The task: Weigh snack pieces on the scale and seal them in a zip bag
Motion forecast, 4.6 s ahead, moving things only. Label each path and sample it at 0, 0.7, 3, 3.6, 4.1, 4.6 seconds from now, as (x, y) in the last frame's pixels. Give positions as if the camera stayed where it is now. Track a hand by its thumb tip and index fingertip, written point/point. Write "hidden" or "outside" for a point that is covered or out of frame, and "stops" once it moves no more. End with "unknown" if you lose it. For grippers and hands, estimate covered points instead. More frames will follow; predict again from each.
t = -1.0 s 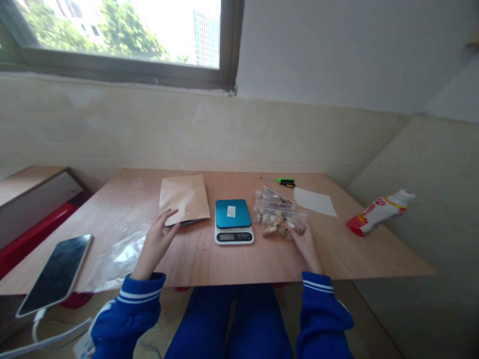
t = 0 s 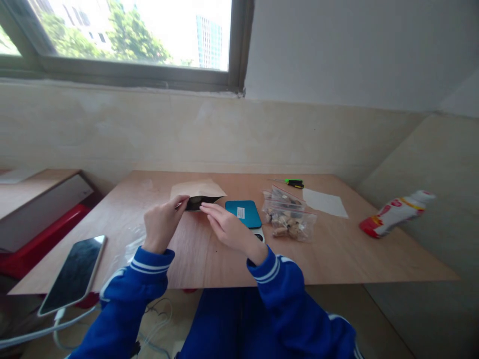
brown kraft paper pouch: (198, 195) (202, 203) (204, 205) (201, 201) stops
left hand: (186, 201)/(186, 198) (194, 218)/(195, 212) (203, 219)/(206, 214) (187, 206)/(188, 203) (186, 209)/(187, 204) (185, 210)/(186, 205)
right hand: (208, 217)/(196, 209) (196, 204)/(189, 196) unknown

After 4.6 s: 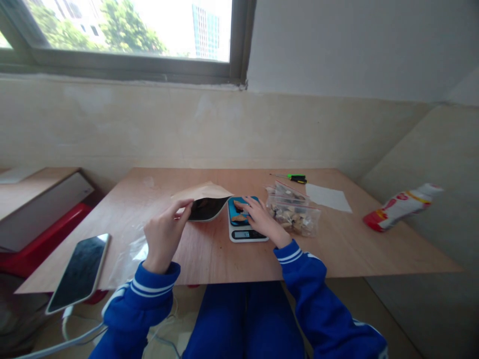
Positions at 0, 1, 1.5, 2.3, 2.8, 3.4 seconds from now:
dark snack strip: hidden hidden hidden (223, 213) (248, 191) (248, 200)
left hand: (189, 207)/(190, 202) (202, 214)/(205, 209) (206, 220)/(210, 213) (193, 210)/(194, 205) (189, 209)/(190, 204) (190, 211)/(190, 205)
right hand: (252, 216)/(237, 204) (214, 214)/(200, 218) unknown

